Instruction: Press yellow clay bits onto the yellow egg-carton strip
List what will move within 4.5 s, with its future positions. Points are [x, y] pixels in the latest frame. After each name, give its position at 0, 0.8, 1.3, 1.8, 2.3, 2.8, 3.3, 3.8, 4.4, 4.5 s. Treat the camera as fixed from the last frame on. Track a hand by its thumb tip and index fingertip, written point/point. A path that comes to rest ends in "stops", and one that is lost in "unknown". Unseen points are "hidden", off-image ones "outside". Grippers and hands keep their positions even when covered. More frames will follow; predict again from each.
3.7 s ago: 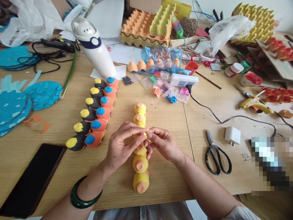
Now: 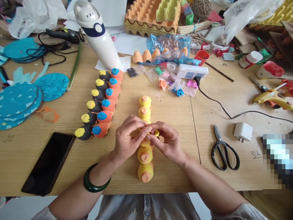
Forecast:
small lump of yellow clay: [157, 133] hidden hidden hidden [166, 131] [166, 133] [164, 133] hidden hidden hidden
left hand: [150, 126]/[148, 132] [151, 127]/[141, 120] [150, 125]/[143, 113] [151, 127]/[152, 119] [149, 127]/[154, 122] [150, 130]/[152, 130] [150, 129]/[155, 124] [148, 128]/[151, 123] [148, 128]/[154, 121] [149, 129]/[155, 121]
right hand: [147, 137]/[146, 130] [160, 115]/[159, 124] [161, 115]/[160, 120] [156, 123]/[154, 124] [153, 128]/[151, 129] [152, 132]/[149, 133] [152, 131]/[153, 129] [153, 127]/[153, 125] [152, 127]/[155, 129] [151, 128]/[155, 131]

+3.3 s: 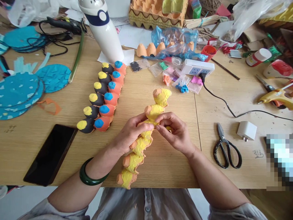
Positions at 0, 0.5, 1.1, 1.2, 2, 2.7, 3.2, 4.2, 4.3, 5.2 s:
small lump of yellow clay: [168, 128] hidden hidden hidden [164, 133] hidden hidden hidden hidden hidden
right hand: [156, 126]/[157, 124] [158, 121]/[157, 120] [156, 121]/[158, 124] [155, 122]/[158, 126] [154, 123]/[157, 130] [155, 123]/[159, 129] [154, 122]/[159, 130] [153, 124]/[158, 130] [153, 124]/[159, 131] [155, 121]/[157, 127]

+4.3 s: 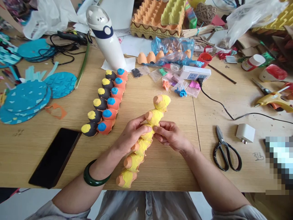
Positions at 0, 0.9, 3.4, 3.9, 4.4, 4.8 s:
yellow egg-carton strip with orange tips: [144, 139] [144, 140] hidden [145, 137] [143, 135] [142, 134]
small lump of yellow clay: hidden hidden hidden [168, 127] [169, 118] [167, 116]
right hand: [153, 127]/[159, 133] [155, 124]/[157, 130] [151, 128]/[156, 139] [161, 119]/[160, 123] [167, 110]/[164, 111] [166, 119]/[163, 111]

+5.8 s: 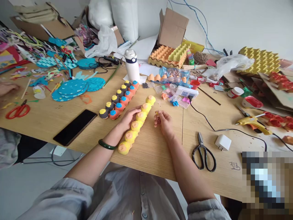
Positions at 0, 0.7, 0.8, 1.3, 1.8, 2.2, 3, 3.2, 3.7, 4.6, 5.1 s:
left hand: [143, 110]/[144, 107] [148, 108]/[149, 107] [147, 108]/[149, 107] [146, 109]/[150, 108] [147, 110]/[149, 110] [145, 103]/[146, 110] [143, 106]/[144, 102] [147, 109]/[150, 106] [150, 114]/[153, 112] stops
right hand: [157, 111]/[155, 113] [157, 110]/[156, 113] [156, 111]/[156, 113] [156, 112]/[157, 113] [157, 113]/[156, 114] [155, 113]/[156, 113] [155, 113]/[155, 113] [155, 113]/[154, 111] [154, 114]/[151, 114] [154, 113]/[151, 119] [154, 113]/[151, 120]

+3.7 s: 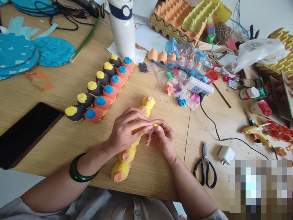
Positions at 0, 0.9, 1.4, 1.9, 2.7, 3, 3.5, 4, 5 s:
yellow egg-carton strip with orange tips: [133, 138] [133, 138] [133, 138] [133, 138] [133, 138] [133, 138] [133, 138] [133, 138] [137, 145]
left hand: [151, 125]/[155, 125] [152, 126]/[156, 125] [154, 129]/[156, 126] [153, 128]/[157, 122] [155, 130]/[155, 127] [153, 127]/[154, 129] stops
right hand: [156, 126]/[151, 123] [157, 126]/[151, 130] [157, 126]/[151, 132] [158, 124]/[151, 131] [156, 125]/[151, 134] [156, 125]/[150, 132] [155, 125]/[151, 130] [156, 125]/[151, 126] [157, 121]/[152, 122]

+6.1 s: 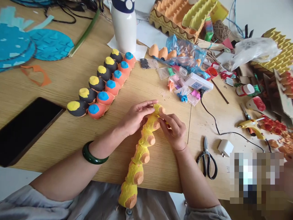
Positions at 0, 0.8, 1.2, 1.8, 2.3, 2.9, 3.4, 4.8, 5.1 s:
yellow egg-carton strip with orange tips: [142, 151] [140, 150] [139, 151] [138, 147] [139, 147] [139, 149] [137, 154] [137, 156] [139, 157]
small lump of yellow clay: hidden hidden hidden hidden [166, 124] [163, 124] [161, 126] hidden hidden
left hand: [156, 108]/[159, 101] [156, 112]/[159, 102] [155, 111]/[157, 100] [154, 111]/[157, 100] [153, 112]/[158, 101] [155, 116]/[159, 102] [150, 118]/[156, 103] [152, 120]/[157, 104] [151, 118]/[157, 106]
right hand: [160, 120]/[157, 115] [160, 121]/[154, 111] [160, 119]/[155, 106] [167, 114]/[162, 115] [165, 116]/[161, 117] [162, 116]/[161, 118] [160, 118]/[157, 120] [155, 122]/[156, 121] [156, 121]/[158, 120]

